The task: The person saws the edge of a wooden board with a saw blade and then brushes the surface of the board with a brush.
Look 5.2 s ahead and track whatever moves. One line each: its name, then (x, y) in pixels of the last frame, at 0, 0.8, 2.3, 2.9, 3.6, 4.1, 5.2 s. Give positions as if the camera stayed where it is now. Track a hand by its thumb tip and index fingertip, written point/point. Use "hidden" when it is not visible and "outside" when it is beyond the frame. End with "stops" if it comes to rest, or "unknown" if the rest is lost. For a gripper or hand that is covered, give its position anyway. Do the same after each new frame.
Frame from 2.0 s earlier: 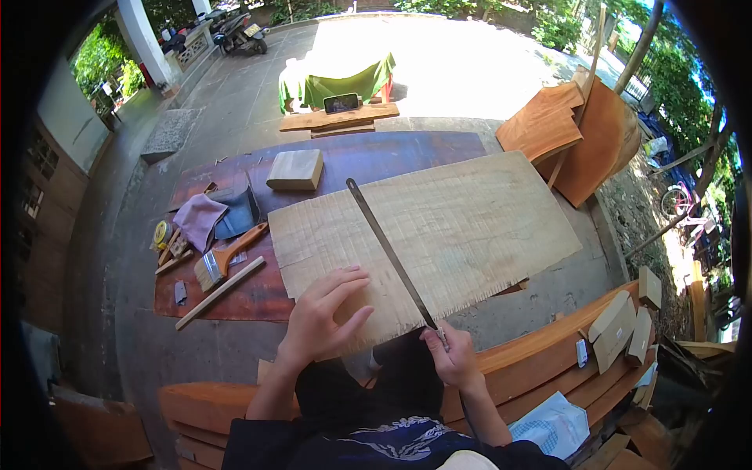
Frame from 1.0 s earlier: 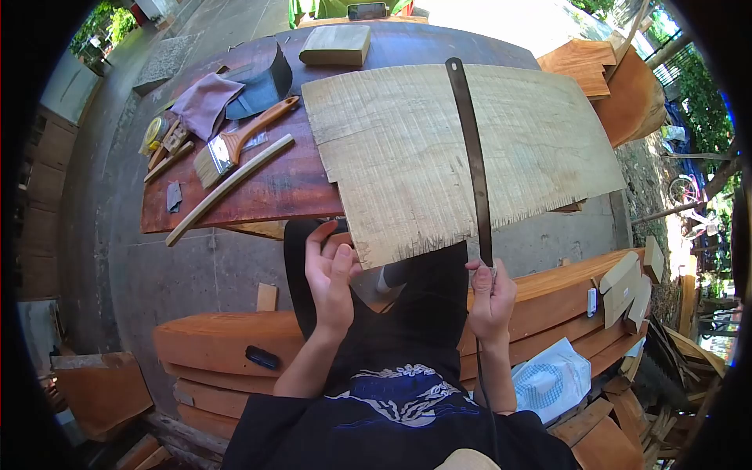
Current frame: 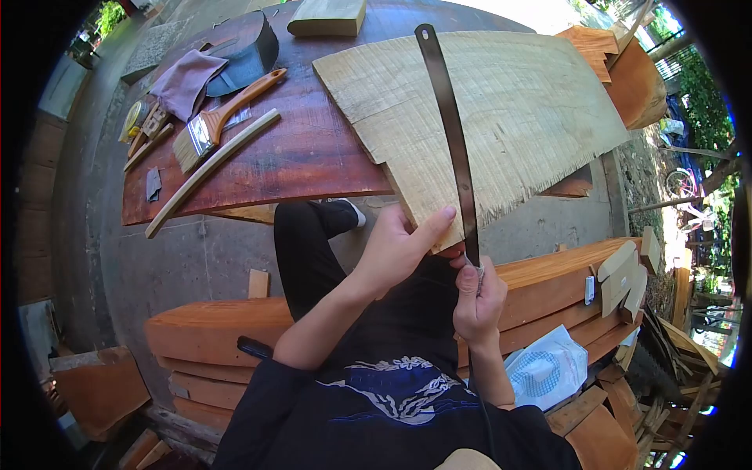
dark metal saw blade: (457, 148) (477, 145) (475, 151) (475, 150) (463, 151) (492, 149) (479, 178)
left hand: (450, 210)/(457, 216) (445, 204)/(457, 214) (450, 208)/(458, 222) (450, 207)/(464, 221) (450, 209)/(451, 237) (447, 209)/(457, 227) (447, 210)/(446, 244)
right hand: (468, 265)/(458, 261) (472, 262)/(462, 262) (467, 264)/(465, 270) (469, 264)/(459, 266) (483, 259)/(466, 280) (475, 265)/(461, 267) (461, 270)/(457, 276)

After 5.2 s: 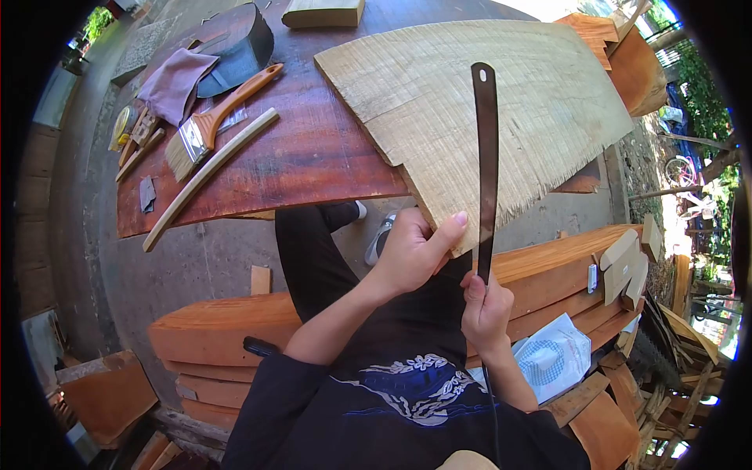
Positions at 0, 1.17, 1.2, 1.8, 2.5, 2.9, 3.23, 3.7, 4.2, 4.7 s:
dark metal saw blade: (489, 176) (470, 152) (466, 147) (472, 200) (466, 190) (459, 163) (430, 198) (452, 185) (474, 162) (478, 187)
large pale wooden board: (472, 117) (484, 122) (484, 121) (494, 112) (495, 106) (492, 106) (489, 97) (488, 101) (492, 111) (492, 110)
left hand: (460, 213)/(458, 247) (457, 220)/(463, 239) (458, 220)/(463, 240) (457, 217)/(459, 245) (455, 219)/(458, 251) (457, 219)/(460, 250) (433, 199)/(444, 229) (440, 210)/(451, 236) (461, 228)/(461, 262) (459, 226)/(465, 259)

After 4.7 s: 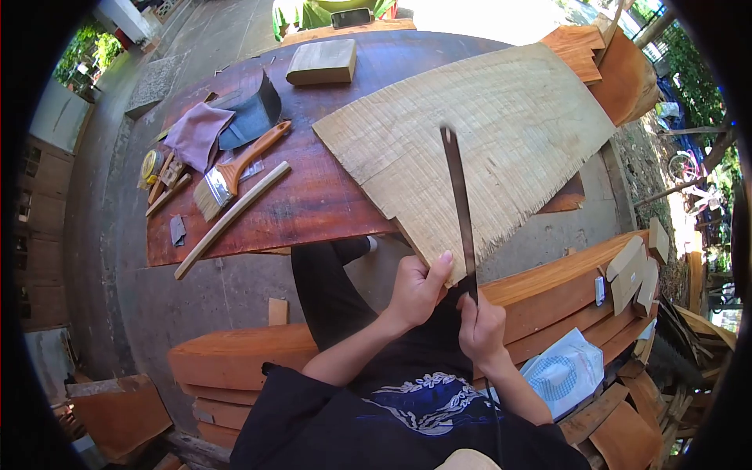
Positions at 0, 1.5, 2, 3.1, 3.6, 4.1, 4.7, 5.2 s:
dark metal saw blade: (464, 217) (472, 240) (459, 204) (467, 243) (476, 256) (457, 217) (457, 236) (476, 255)
right hand: (465, 299)/(464, 305) (467, 305)/(465, 314) (465, 295)/(463, 304) (473, 304)/(470, 313) (472, 308)/(468, 315) (473, 300)/(470, 310) (468, 311)/(466, 321) (477, 307)/(474, 315)

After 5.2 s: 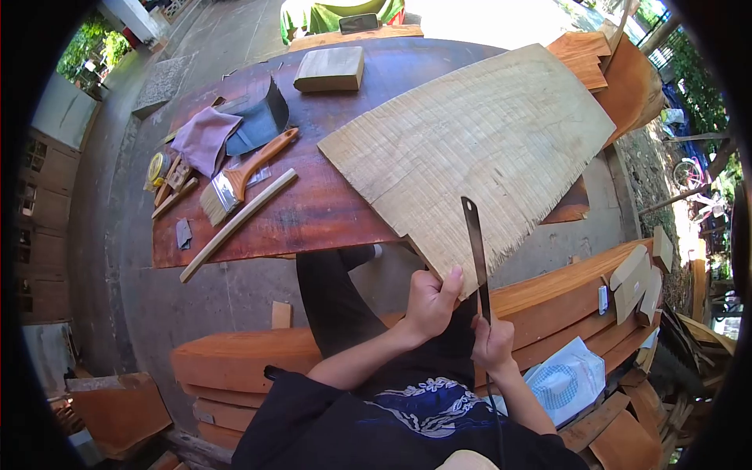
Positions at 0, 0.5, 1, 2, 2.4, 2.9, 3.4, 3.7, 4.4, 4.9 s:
dark metal saw blade: (479, 264) (480, 238) (471, 217) (525, 232) (477, 229) (484, 217) (484, 219) (487, 224) (483, 222) (484, 217)
left hand: (457, 267)/(460, 297) (457, 273)/(464, 298) (453, 270)/(463, 297) (445, 262)/(456, 284) (443, 265)/(449, 271) (443, 255)/(450, 265) stops
right hand: (479, 316)/(476, 324) (478, 306)/(474, 315) (474, 300)/(469, 309) (503, 310)/(489, 318) (479, 308)/(468, 320) (474, 305)/(463, 327) (475, 303)/(458, 329) (474, 308)/(454, 334) (482, 298)/(473, 337) (474, 302)/(459, 329)

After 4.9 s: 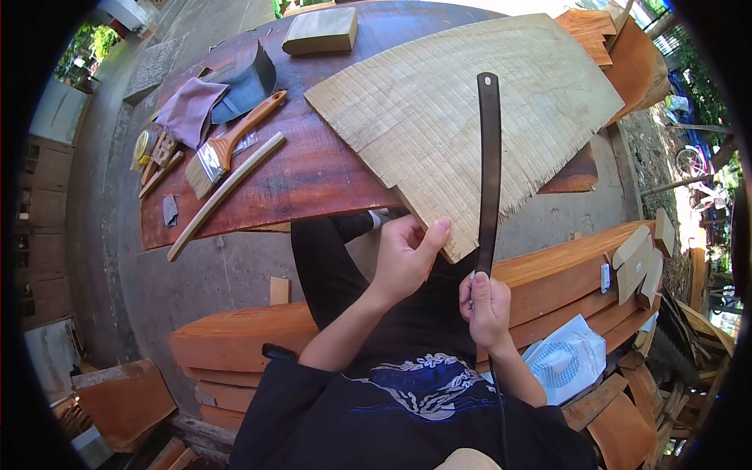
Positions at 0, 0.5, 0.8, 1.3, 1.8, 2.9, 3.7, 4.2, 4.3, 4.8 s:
dark metal saw blade: (490, 182) (491, 165) (502, 170) (496, 166) (491, 179) (465, 179) (467, 186) (475, 179) (473, 175) (490, 164)
left hand: (443, 224)/(453, 228) (446, 227)/(456, 232) (448, 233)/(460, 234) (450, 235)/(462, 238) (445, 237)/(456, 243) (429, 219)/(440, 233) (428, 215)/(442, 219) (428, 209)/(442, 227) (430, 213)/(441, 231) (440, 219)/(451, 233)
right hand: (480, 274)/(462, 304) (480, 261)/(466, 290) (485, 263)/(466, 292) (490, 260)/(470, 294) (484, 270)/(468, 300) (464, 273)/(454, 297) (461, 276)/(450, 303) (467, 271)/(453, 301) (465, 268)/(452, 298) (477, 259)/(459, 290)

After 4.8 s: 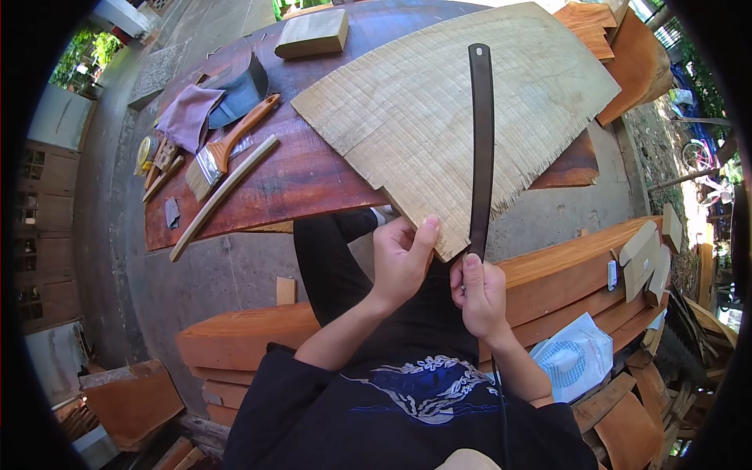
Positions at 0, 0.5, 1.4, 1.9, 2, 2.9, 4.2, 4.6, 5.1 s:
dark metal saw blade: (483, 159) (466, 159) (477, 175) (476, 185) (481, 171) (494, 175) (487, 163) (480, 163) (471, 159)
left hand: (431, 216)/(443, 230) (428, 214)/(438, 229) (428, 209)/(440, 224) (428, 207)/(437, 223) (430, 216)/(440, 233) (438, 217)/(443, 234) (434, 219)/(443, 238) (433, 219)/(446, 231) (434, 219)/(437, 250)
right hand: (471, 256)/(454, 288) (481, 244)/(475, 290) (467, 265)/(452, 299) (464, 274)/(448, 308) (470, 262)/(453, 297) (478, 261)/(454, 294) (490, 252)/(473, 293) (472, 262)/(462, 286) (470, 260)/(467, 276)

